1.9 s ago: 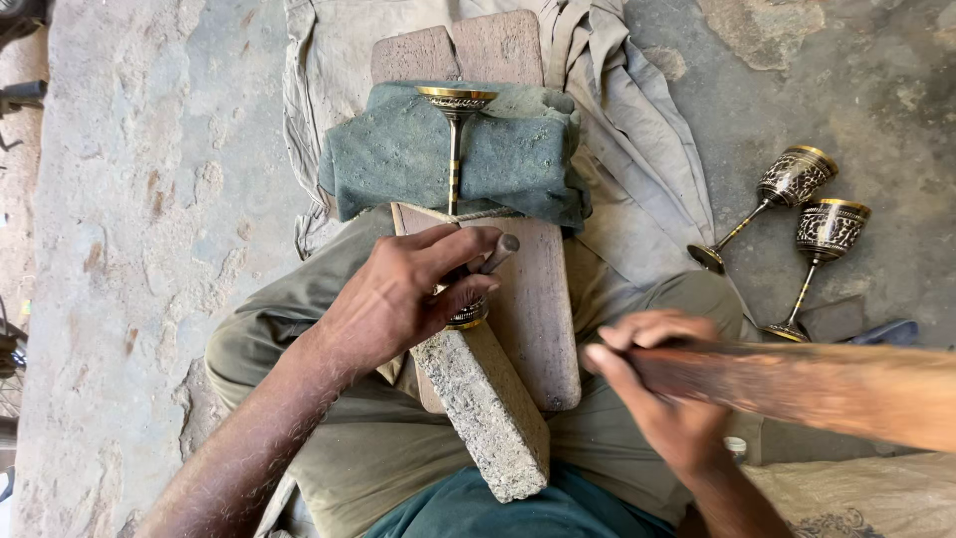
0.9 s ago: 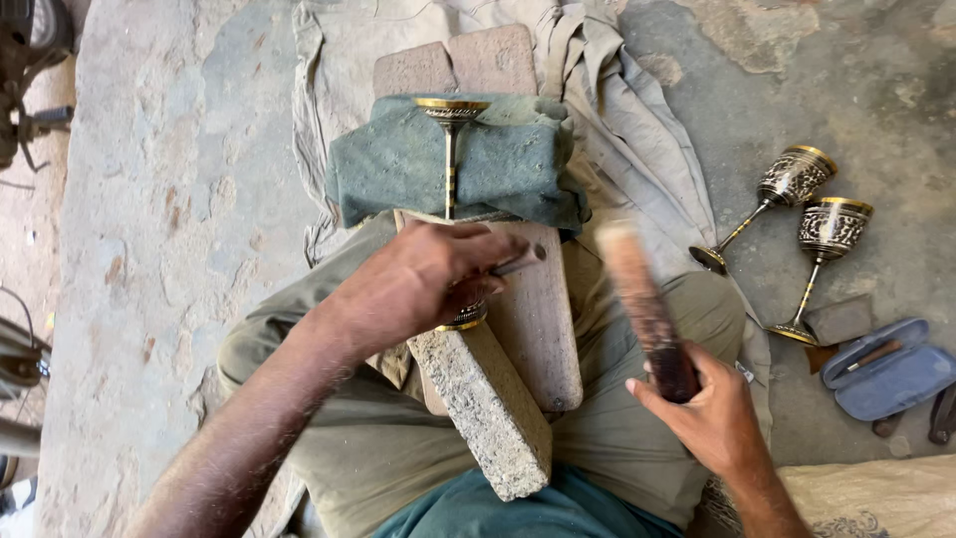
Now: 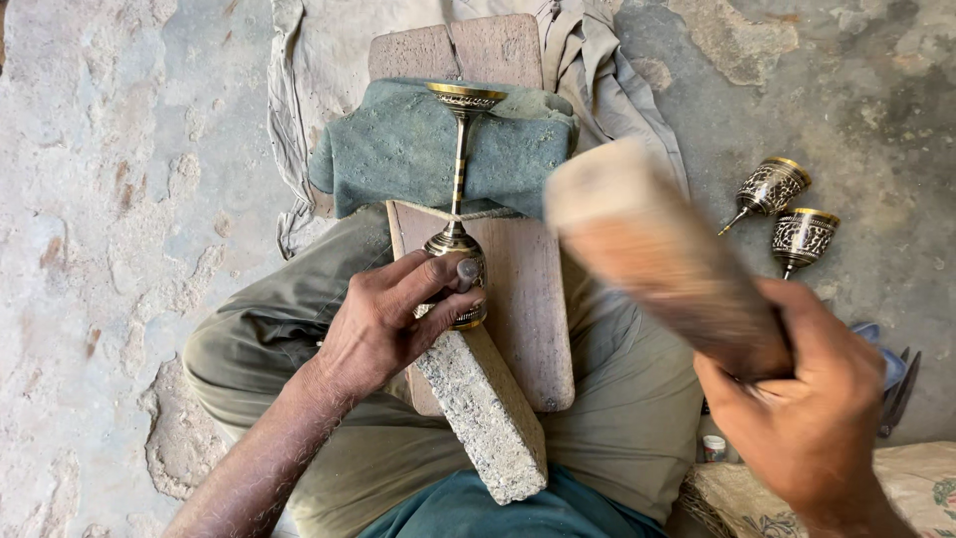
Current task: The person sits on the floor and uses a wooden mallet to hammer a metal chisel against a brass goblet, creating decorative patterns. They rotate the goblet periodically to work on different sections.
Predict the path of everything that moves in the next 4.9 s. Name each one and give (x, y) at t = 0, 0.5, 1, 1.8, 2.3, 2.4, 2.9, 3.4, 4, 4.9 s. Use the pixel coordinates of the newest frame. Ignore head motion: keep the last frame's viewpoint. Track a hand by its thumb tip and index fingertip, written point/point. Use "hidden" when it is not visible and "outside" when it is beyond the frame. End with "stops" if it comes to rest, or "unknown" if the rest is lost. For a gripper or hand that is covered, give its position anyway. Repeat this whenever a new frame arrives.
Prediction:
wooden mallet stick: (672, 266) (623, 297) (675, 237) (619, 309) (616, 303) (900, 332) (689, 367) (678, 386) (736, 334) (706, 98)
metal chisel: (463, 276) (466, 279) (468, 272) (448, 278) (468, 288) (473, 285) (417, 290) (368, 294) (474, 242) (483, 219)
engraved brass goblet: (456, 217) (456, 217) (456, 217) (456, 217) (456, 217) (456, 217) (456, 217) (456, 217) (477, 215) (491, 214)
left hand: (471, 312)/(459, 273) (473, 309)/(466, 276) (469, 306)/(467, 271) (474, 306)/(449, 285) (478, 307)/(468, 274) (483, 309)/(473, 275) (334, 348)/(318, 335) (392, 325)/(391, 297) (478, 281)/(473, 241) (487, 263)/(481, 200)
right hand: (700, 339)/(732, 288) (723, 353)/(726, 284) (700, 338)/(713, 283) (700, 364)/(722, 314) (710, 366)/(718, 322) (714, 342)/(731, 329) (656, 407)/(662, 381) (642, 411)/(663, 408) (686, 409)/(708, 375) (738, 229)/(751, 172)

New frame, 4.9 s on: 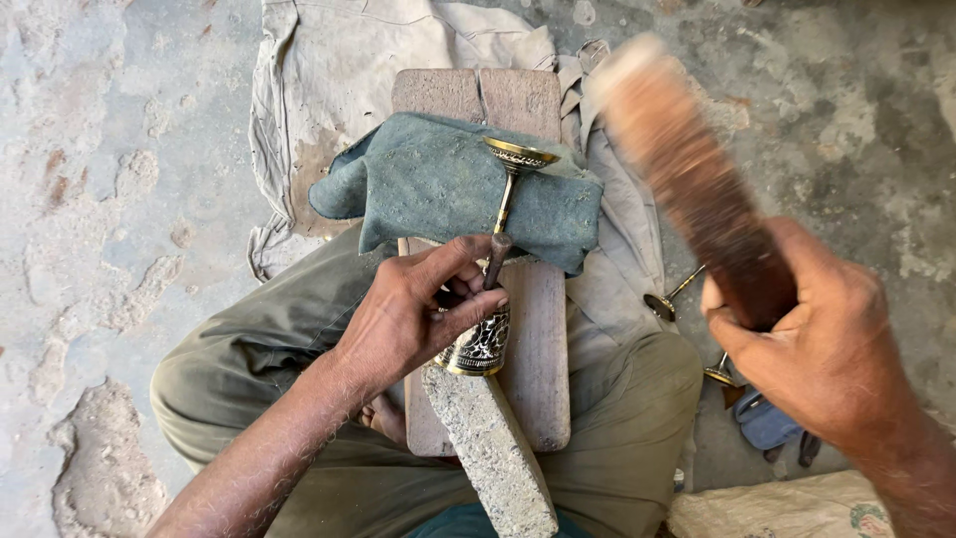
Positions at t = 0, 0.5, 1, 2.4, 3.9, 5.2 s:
wooden mallet stick: (696, 187) (676, 216) (637, 268) (834, 259) (717, 310) (718, 312)
metal chisel: (494, 266) (497, 270) (496, 270) (502, 281) (514, 282) (512, 286)
left hand: (496, 308)/(494, 248) (498, 307)/(499, 250) (496, 306)/(497, 250) (496, 319)/(522, 263) (499, 318)/(532, 261) (494, 322)/(536, 267)
right hand: (714, 297)/(728, 252) (725, 328)/(728, 269) (735, 336)/(727, 286) (706, 352)/(729, 327) (720, 411)/(744, 348) (739, 407)/(762, 353)

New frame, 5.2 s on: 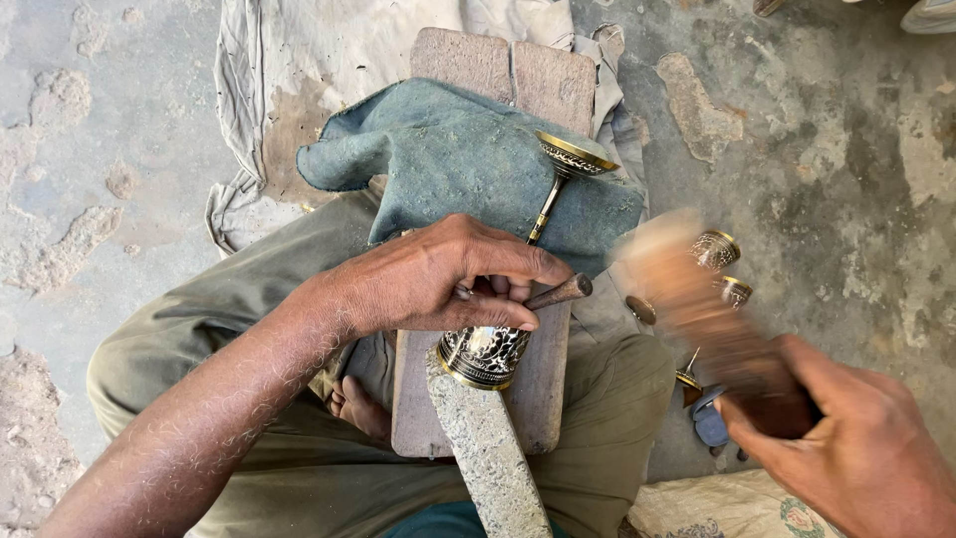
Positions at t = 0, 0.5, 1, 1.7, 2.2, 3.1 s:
wooden mallet stick: (714, 329) (856, 356) (658, 313) (662, 311) (728, 276) (801, 259)
metal chisel: (554, 296) (534, 285) (545, 294) stops
left hand: (533, 332)/(579, 279) (534, 332)/(540, 287) (536, 326)/(551, 270) (537, 329)/(554, 275) (532, 324)/(542, 277) (535, 322)/(555, 274)
right hand: (725, 418)/(749, 370) (755, 421)/(783, 368) (717, 397)/(726, 333) (736, 398)/(740, 345) (734, 373)/(754, 325) (730, 370)/(751, 325)

